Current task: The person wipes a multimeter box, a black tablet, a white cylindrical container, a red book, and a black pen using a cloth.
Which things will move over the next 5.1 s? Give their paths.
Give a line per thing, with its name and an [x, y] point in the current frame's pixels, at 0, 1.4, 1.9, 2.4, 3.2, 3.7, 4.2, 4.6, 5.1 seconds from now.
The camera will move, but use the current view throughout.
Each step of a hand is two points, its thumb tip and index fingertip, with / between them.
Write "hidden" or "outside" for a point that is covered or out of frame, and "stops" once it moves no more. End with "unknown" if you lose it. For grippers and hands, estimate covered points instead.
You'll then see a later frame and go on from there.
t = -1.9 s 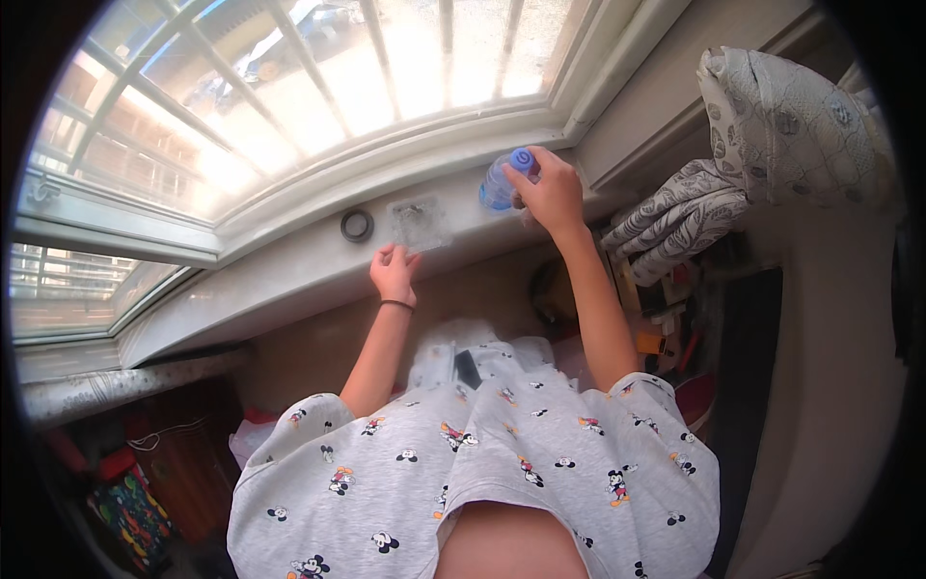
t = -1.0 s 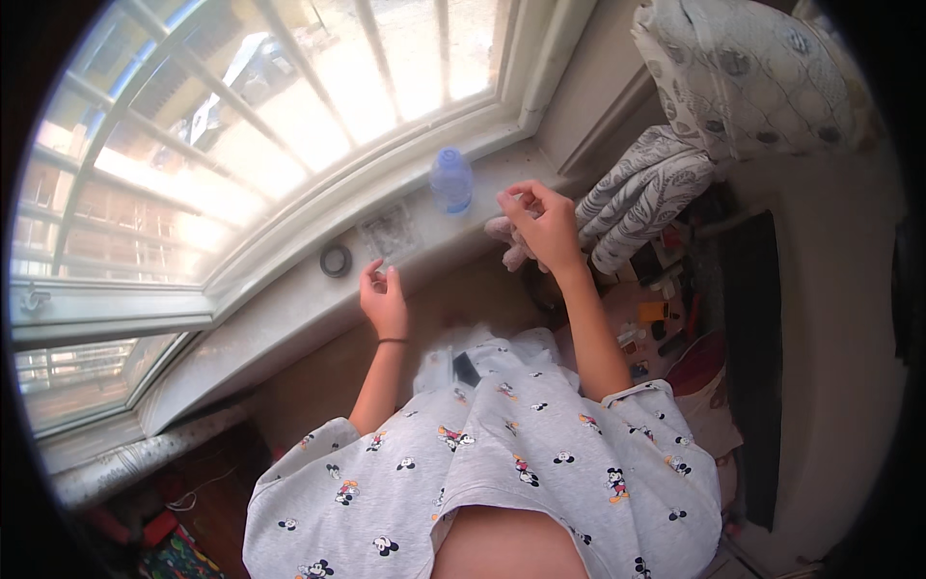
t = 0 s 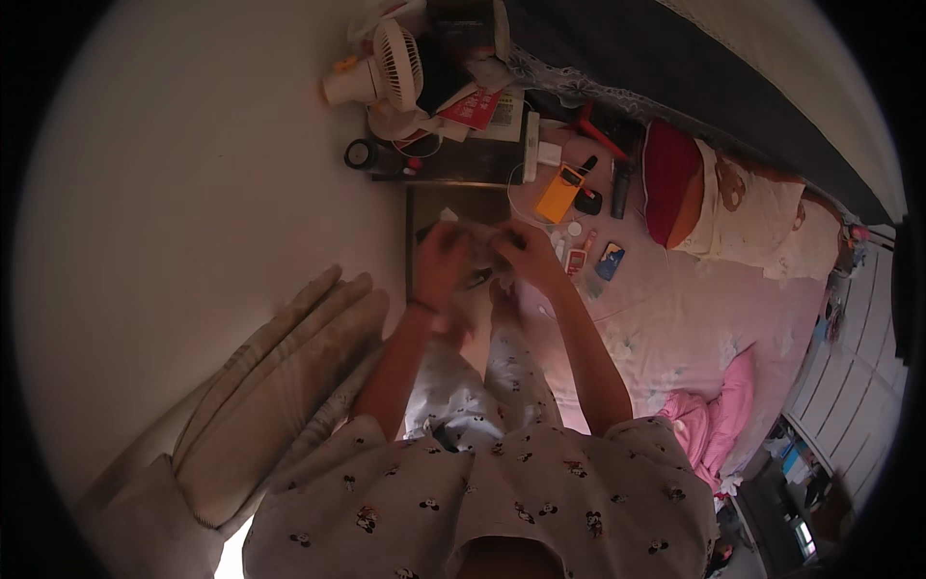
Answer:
small gray cleaning cloth: [480, 252] [478, 170] [480, 167] [500, 159] [523, 196] [540, 225] [554, 166] [494, 173] [525, 110]
gray and red multimeter box: [463, 29] [463, 29] [463, 29] [471, 13] [528, 91] [507, 167] [483, 179] [495, 174] [498, 183]
left hand: [465, 229]/[465, 223] [368, 100]/[357, 88] [355, 45]/[355, 34] [452, 19]/[458, 13] [491, 89]/[504, 81] [424, 174]/[468, 169] [406, 187]/[449, 165] [423, 183]/[465, 173] [435, 183]/[479, 176]
right hand: [498, 234]/[499, 224] [494, 161]/[488, 157] [497, 157]/[491, 154] [519, 151]/[513, 146] [528, 142]/[555, 112] [536, 178]/[530, 175] [561, 160]/[569, 143] [492, 207]/[475, 193] [517, 149]/[514, 128]

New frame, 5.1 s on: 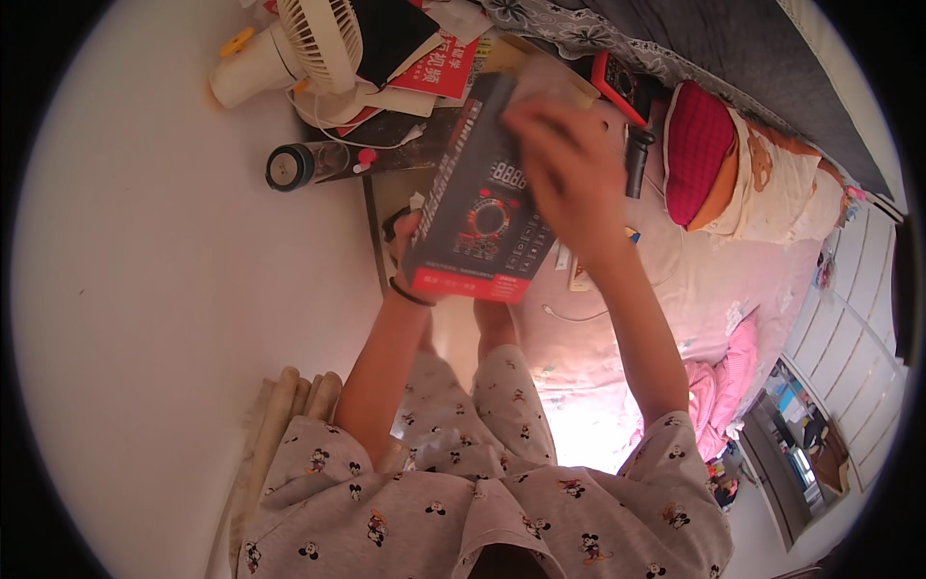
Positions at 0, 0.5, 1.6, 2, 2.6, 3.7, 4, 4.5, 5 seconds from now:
small gray cleaning cloth: [543, 90] [579, 184] [453, 271] [462, 261] [502, 241] [471, 181] [430, 270] [560, 216] [534, 153]
gray and red multimeter box: [492, 188] [497, 190] [462, 174] [480, 173] [463, 216] [490, 206] [482, 160] [508, 185] [518, 222]
left hand: [402, 204]/[466, 185] [418, 216]/[484, 195] [449, 197]/[467, 184] [438, 206]/[459, 187] [383, 225]/[434, 208] [407, 212]/[453, 200] [390, 179]/[429, 160] [466, 201]/[463, 143] [468, 224]/[460, 170]
right hand: [530, 154]/[525, 121] [545, 181]/[564, 140] [483, 306]/[457, 298] [499, 296]/[467, 294] [515, 300]/[487, 284] [477, 259]/[453, 234] [476, 318]/[450, 297] [545, 234]/[554, 188] [561, 227]/[533, 187]

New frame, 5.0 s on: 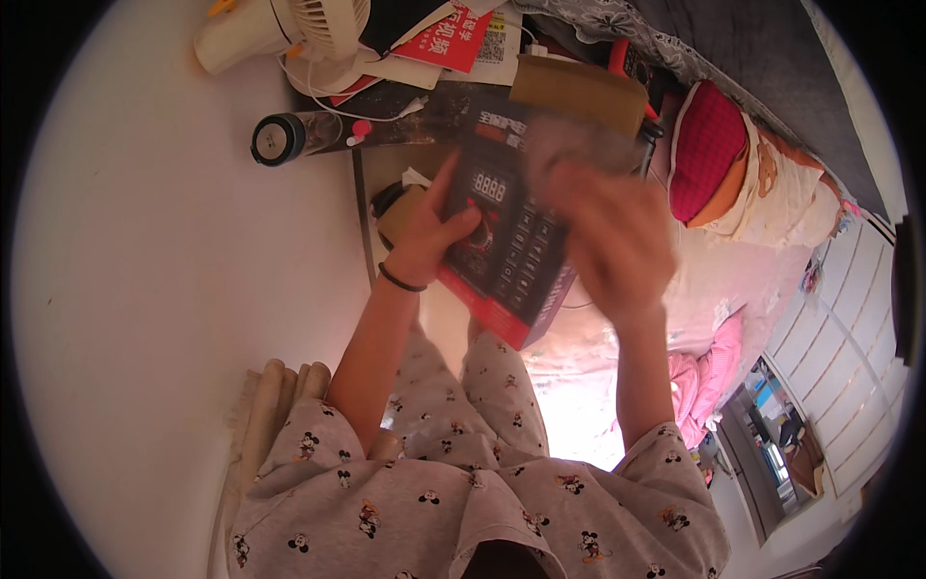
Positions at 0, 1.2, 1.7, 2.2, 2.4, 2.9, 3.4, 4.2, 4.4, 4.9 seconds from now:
small gray cleaning cloth: [567, 145] [541, 214] [618, 214] [498, 266] [535, 248] [590, 249] [613, 322] [606, 355] [611, 356] [613, 359]
gray and red multimeter box: [528, 210] [536, 187] [525, 209] [535, 210] [535, 220] [520, 238] [593, 275] [627, 302] stops
black tablet-like notebook: [402, 17] [402, 17] [402, 17] [402, 17] [402, 17] [402, 17] [402, 17] outside outside outside
left hand: [478, 210]/[468, 149] [506, 221]/[452, 118] [456, 155]/[431, 127] [462, 190]/[493, 188] [463, 191]/[494, 190] [476, 212]/[459, 170] [528, 244]/[520, 202] [378, 31]/[384, 46] [367, 30]/[370, 48] [377, 29]/[374, 40]
right hand: [587, 226]/[567, 183] [545, 253]/[540, 227] [587, 259]/[597, 231] [547, 296]/[535, 287] [546, 301]/[548, 283] [576, 235]/[581, 209] [614, 286]/[613, 277] [626, 327]/[639, 324] [631, 331]/[642, 328] [634, 338]/[643, 332]

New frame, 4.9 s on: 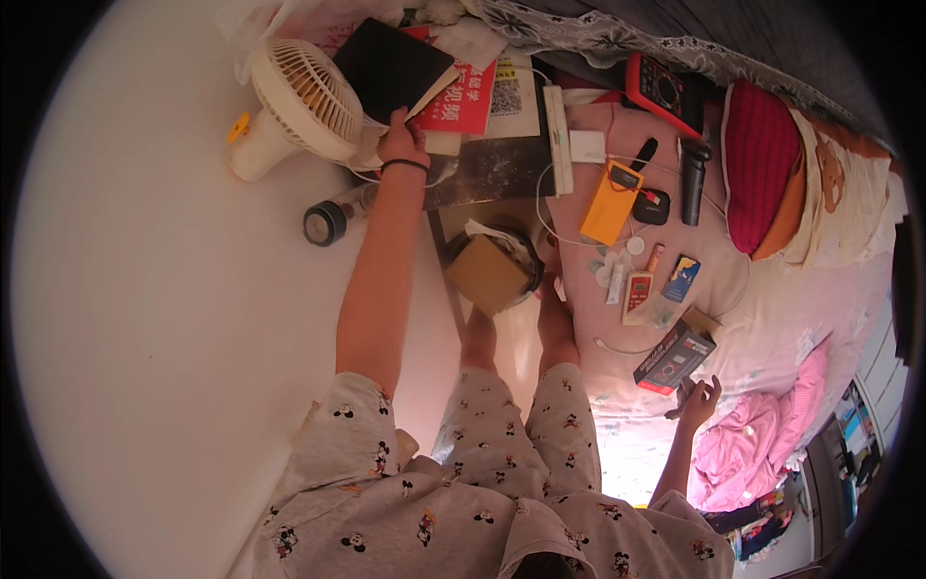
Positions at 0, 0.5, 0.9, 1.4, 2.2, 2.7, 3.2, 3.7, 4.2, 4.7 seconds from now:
small gray cleaning cloth: [680, 401] [647, 406] [606, 330] [613, 332] [598, 212] [528, 239] [487, 238] [477, 300] [565, 219] [527, 239]
black tablet-like notebook: [394, 71] [422, 66] [531, 154] [555, 246] [505, 288] [486, 300] [487, 304] [492, 303] [494, 308] [479, 321]
left hand: [405, 104]/[405, 114] [436, 126]/[442, 116] [501, 232]/[505, 199] [508, 285]/[516, 238] [467, 266]/[497, 249] [444, 271]/[501, 242] [438, 265]/[506, 241] [445, 271]/[493, 248] [475, 286]/[485, 243] [444, 287]/[498, 240]
right hand: [702, 379]/[713, 372] [668, 384]/[672, 375] [624, 309]/[635, 277] [596, 280]/[603, 250] [573, 269]/[552, 252] [516, 318]/[490, 294] [511, 284]/[483, 251] [503, 328]/[479, 315] [574, 308]/[541, 285] [541, 305]/[519, 289]

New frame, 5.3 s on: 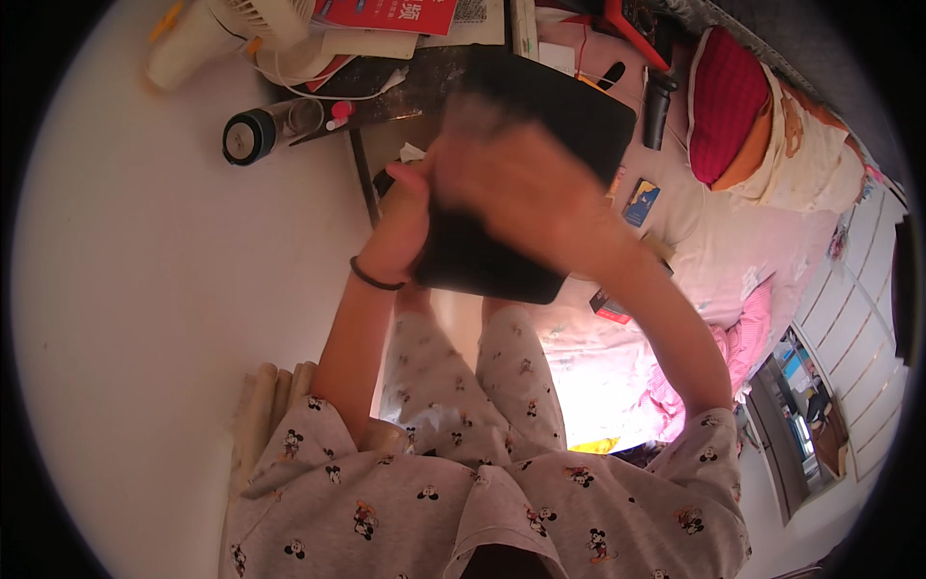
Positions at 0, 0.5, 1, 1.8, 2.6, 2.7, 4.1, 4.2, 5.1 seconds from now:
small gray cleaning cloth: [470, 133] [449, 227] [513, 184] [482, 300] [532, 119] [517, 126] [505, 221] [490, 258] [472, 87]
black tablet-like notebook: [518, 177] [492, 138] [489, 169] [445, 168] [496, 213] [496, 212] [458, 184] [456, 181] [499, 178]
left hand: [397, 148]/[476, 122] [405, 132]/[449, 122] [439, 179]/[433, 126] [348, 177]/[418, 142] [424, 201]/[484, 180] [419, 200]/[482, 180] [371, 180]/[440, 165] [367, 180]/[441, 164] [466, 230]/[484, 161]
right hand: [508, 196]/[481, 167] [474, 298]/[445, 268] [569, 205]/[543, 179] [453, 308]/[462, 252] [545, 147]/[527, 107] [533, 156]/[512, 119] [529, 269]/[504, 253] [523, 292]/[494, 280] [488, 165]/[459, 135]

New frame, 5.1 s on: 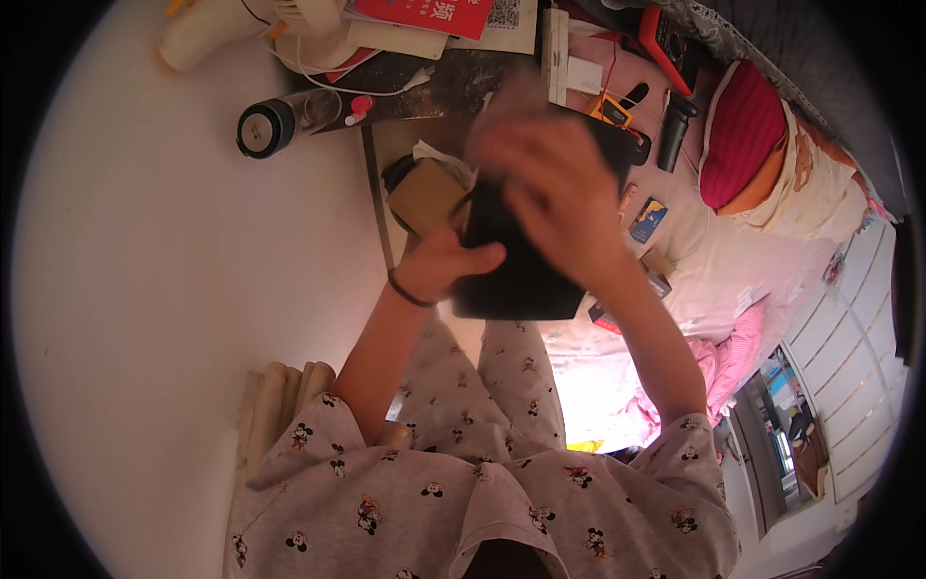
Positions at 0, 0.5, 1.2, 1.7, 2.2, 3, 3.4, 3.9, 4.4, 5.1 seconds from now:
small gray cleaning cloth: [509, 109] [559, 262] [646, 365] [648, 368] [650, 371] [617, 366] [593, 372] [589, 379] [586, 373] [584, 358]
black tablet-like notebook: [538, 217] [569, 182] [649, 333] [634, 316] stops
clear plastic wrapper: hidden hidden hidden hidden [415, 9] [432, 5] [415, 187] hidden hidden hidden
left hand: [491, 252]/[507, 177] [531, 255]/[531, 198] [572, 319]/[593, 292] [452, 117]/[450, 105] [426, 4]/[415, 12] [425, 9]/outside [410, 194]/[412, 169] [469, 196]/[465, 180] [490, 157]/[487, 150] outside
right hand: [517, 188]/[493, 159] [558, 254]/[567, 228] [649, 332]/[649, 330] [645, 308]/[651, 307] [670, 348]/[672, 349] [641, 340]/[640, 334] [617, 346]/[614, 340] [610, 356]/[606, 351] [605, 348]/[600, 344] [604, 333]/[598, 329]

